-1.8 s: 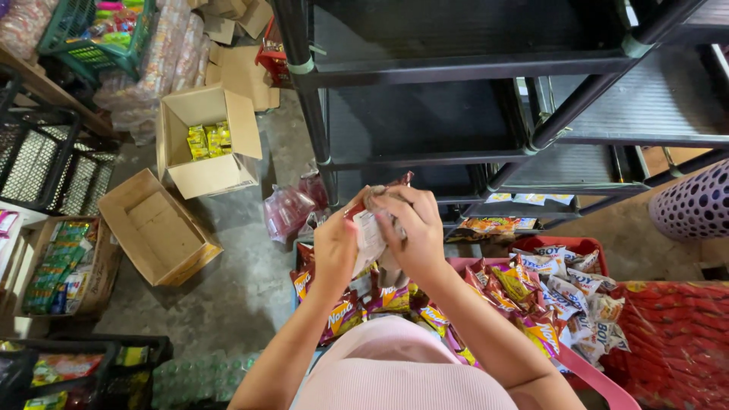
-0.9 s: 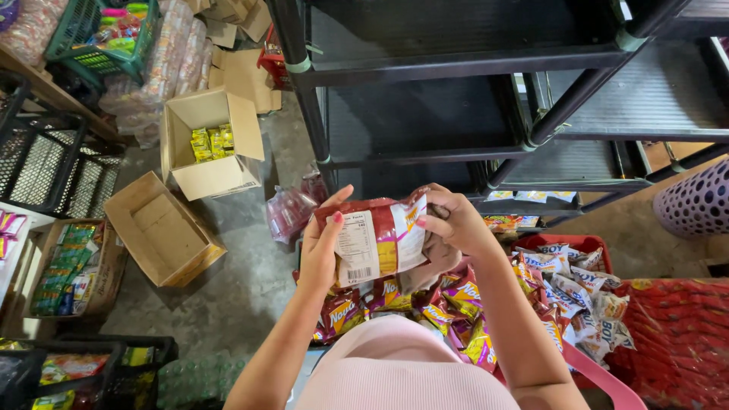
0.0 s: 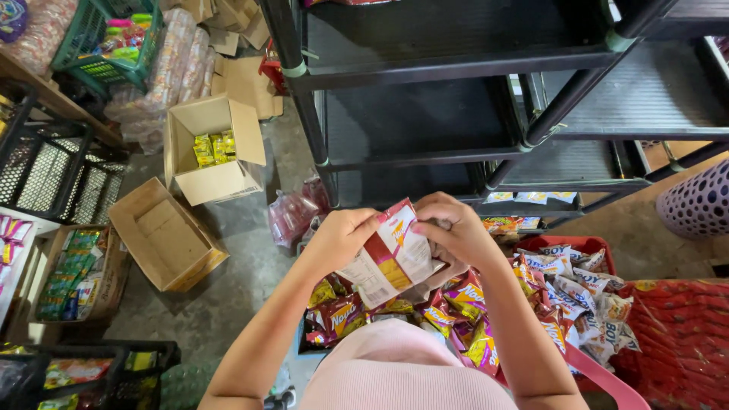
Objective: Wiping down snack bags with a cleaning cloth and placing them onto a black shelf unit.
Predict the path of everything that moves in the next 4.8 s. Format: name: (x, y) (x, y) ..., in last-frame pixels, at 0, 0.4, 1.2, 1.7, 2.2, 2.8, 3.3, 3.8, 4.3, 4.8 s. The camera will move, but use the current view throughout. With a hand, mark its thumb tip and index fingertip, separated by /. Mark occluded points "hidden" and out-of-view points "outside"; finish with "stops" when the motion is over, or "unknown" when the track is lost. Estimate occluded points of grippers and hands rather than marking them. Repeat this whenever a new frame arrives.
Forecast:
red Nova snack bag: (385, 255) (385, 259) (388, 258) (383, 255) (380, 221) (388, 225) (389, 232) (389, 231) (382, 223) (393, 202)
brown cleaning cloth: (444, 268) (412, 227) (417, 204) (409, 207) (445, 256) (431, 260) (436, 262) (437, 264) (438, 249) (398, 244)
left hand: (377, 222)/(389, 220) (378, 220)/(393, 203) (374, 220)/(387, 209) (372, 220)/(388, 208) (347, 200)/(360, 185) (349, 207)/(365, 194) (374, 213)/(376, 217) (372, 211)/(371, 227) (353, 199)/(368, 194) (381, 212)/(391, 184)
right hand: (415, 228)/(418, 220) (397, 228)/(397, 211) (408, 196)/(409, 187) (399, 203)/(396, 193) (447, 216)/(440, 208) (434, 220)/(427, 205) (434, 220)/(426, 215) (421, 223)/(419, 212) (439, 200)/(429, 190) (392, 210)/(398, 190)

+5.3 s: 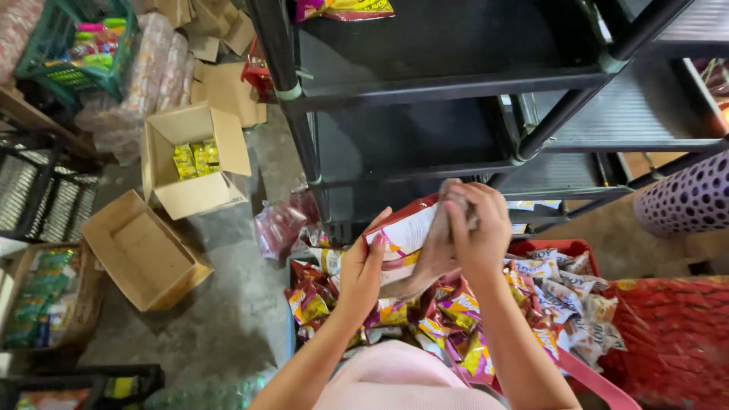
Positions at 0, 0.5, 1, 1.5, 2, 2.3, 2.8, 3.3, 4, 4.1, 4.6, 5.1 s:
red Nova snack bag: (404, 239) (410, 213) (398, 212) (412, 210) (410, 193) (402, 203) (399, 208) (434, 205) (412, 231) (408, 232) (397, 232) (407, 212)
brown cleaning cloth: (439, 245) (421, 246) (440, 218) (440, 233) (407, 269) (421, 264) (445, 245) (417, 274) (435, 275) (442, 273) (446, 291) (448, 291)
left hand: (382, 242)/(391, 214) (396, 226)/(407, 204) (369, 203)/(378, 186) (386, 201)/(396, 177) (370, 196)/(377, 168) (364, 198)/(374, 174) (357, 198)/(366, 177) (400, 214)/(412, 186) (380, 221)/(399, 201) (375, 223)/(394, 203) (357, 195)/(368, 181) (391, 233)/(373, 194)
right hand: (447, 204)/(454, 191) (417, 214)/(424, 202) (444, 191)/(454, 186) (439, 193)/(447, 180) (397, 234)/(393, 223) (427, 217)/(425, 203) (471, 203)/(473, 197) (418, 246)/(420, 233) (453, 213)/(453, 203) (451, 213)/(449, 204) (438, 266)/(436, 250) (440, 246)/(443, 250)

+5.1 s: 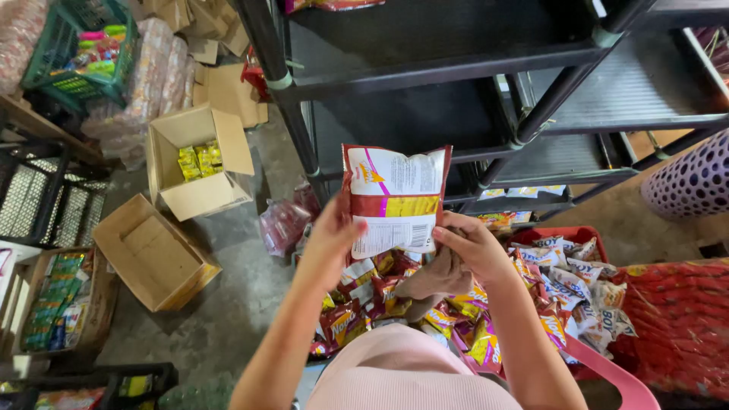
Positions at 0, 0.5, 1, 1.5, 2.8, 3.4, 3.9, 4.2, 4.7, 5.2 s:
red Nova snack bag: (394, 202) (404, 202) (405, 210) (393, 197) (391, 189) (390, 195) (417, 186) (416, 195) (397, 216) (406, 251)
brown cleaning cloth: (437, 278) (454, 273) (459, 283) (393, 256) (436, 258) (427, 259) (437, 260) (438, 265) (422, 282) (435, 294)
left hand: (377, 221)/(360, 185) (399, 254)/(381, 210) (394, 239)/(387, 217) (380, 234)/(377, 216) (387, 215)/(377, 202) (387, 213)/(380, 201) (392, 215)/(393, 184) (400, 216)/(393, 194) (401, 239)/(365, 205) (389, 247)/(385, 242)
right hand: (429, 234)/(432, 238) (443, 232)/(452, 236) (452, 235)/(460, 236) (383, 239)/(390, 225) (464, 214)/(469, 208) (418, 236)/(429, 203) (444, 217)/(444, 210) (440, 226)/(438, 210) (411, 255)/(415, 217) (440, 239)/(436, 238)

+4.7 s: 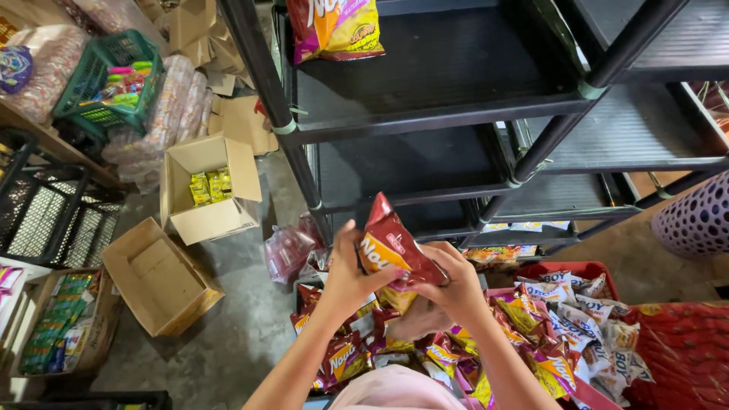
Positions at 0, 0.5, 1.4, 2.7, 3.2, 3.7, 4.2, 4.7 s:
red Nova snack bag: (396, 251) (405, 285) (391, 249) (367, 165) (403, 30) (364, 21) (359, 14) (356, 22)
brown cleaning cloth: (419, 319) (433, 331) (413, 271) (481, 239) (505, 141) (463, 123) stops
left hand: (400, 273)/(365, 237) (388, 280)/(385, 275) (392, 254)/(382, 243) (337, 182)/(343, 169) (396, 53)/(378, 26) (351, 35)/(318, 8) (347, 33)/outside (354, 43)/(275, 3)
right hand: (409, 290)/(415, 251) (439, 274)/(435, 273) (410, 231)/(418, 217) (460, 198)/(455, 142) (456, 41)/(465, 26) (400, 53)/(407, 36) (401, 51)/(405, 28) (395, 57)/(406, 37)

